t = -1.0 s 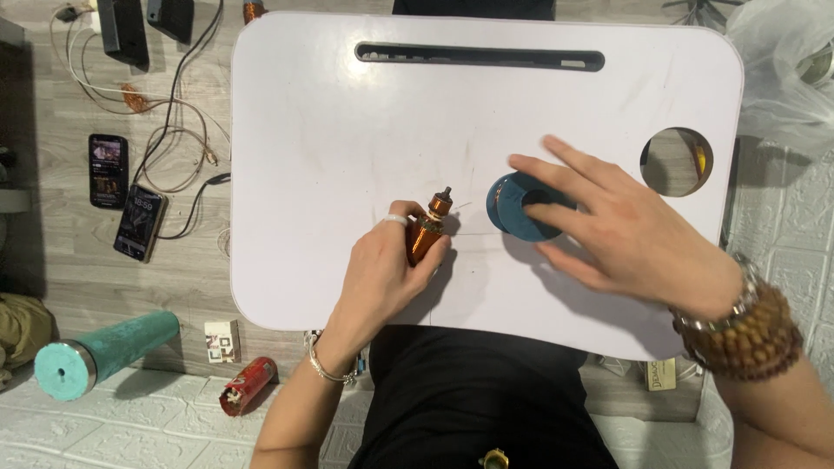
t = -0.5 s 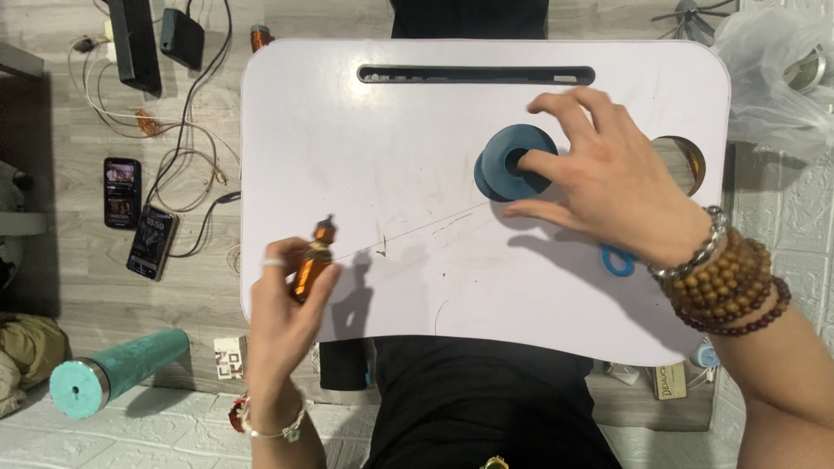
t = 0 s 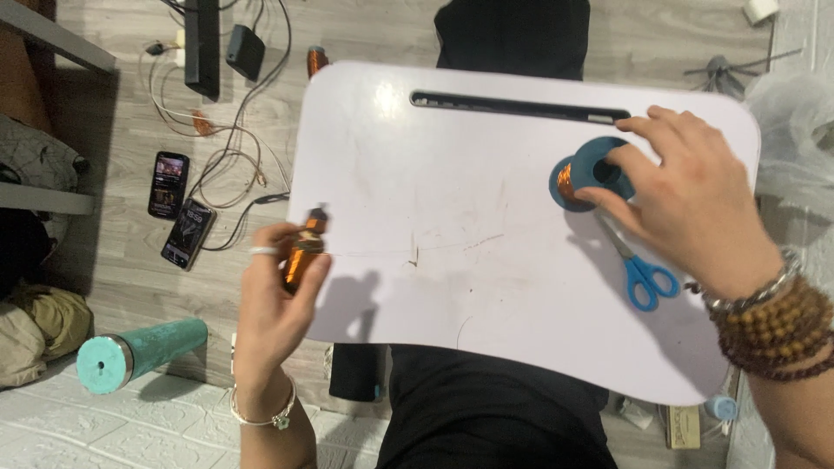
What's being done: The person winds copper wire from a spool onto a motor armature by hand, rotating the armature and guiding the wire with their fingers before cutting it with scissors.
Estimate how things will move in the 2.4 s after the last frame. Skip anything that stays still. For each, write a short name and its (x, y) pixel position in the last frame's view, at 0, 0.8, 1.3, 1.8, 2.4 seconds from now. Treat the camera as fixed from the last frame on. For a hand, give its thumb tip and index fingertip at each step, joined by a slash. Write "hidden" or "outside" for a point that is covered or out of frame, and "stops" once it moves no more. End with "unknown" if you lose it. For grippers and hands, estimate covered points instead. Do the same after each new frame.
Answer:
copper-wound motor armature: (304, 254) (470, 184) (482, 185) (492, 188) (532, 253)
left hand: (325, 259)/(305, 231) (475, 221)/(473, 137) (490, 224)/(491, 142) (505, 224)/(504, 146) (535, 282)/(555, 204)
right hand: (577, 203)/(607, 164) (551, 212)/(569, 188) (589, 203)/(615, 179) (599, 202)/(631, 183) (602, 190)/(610, 166)

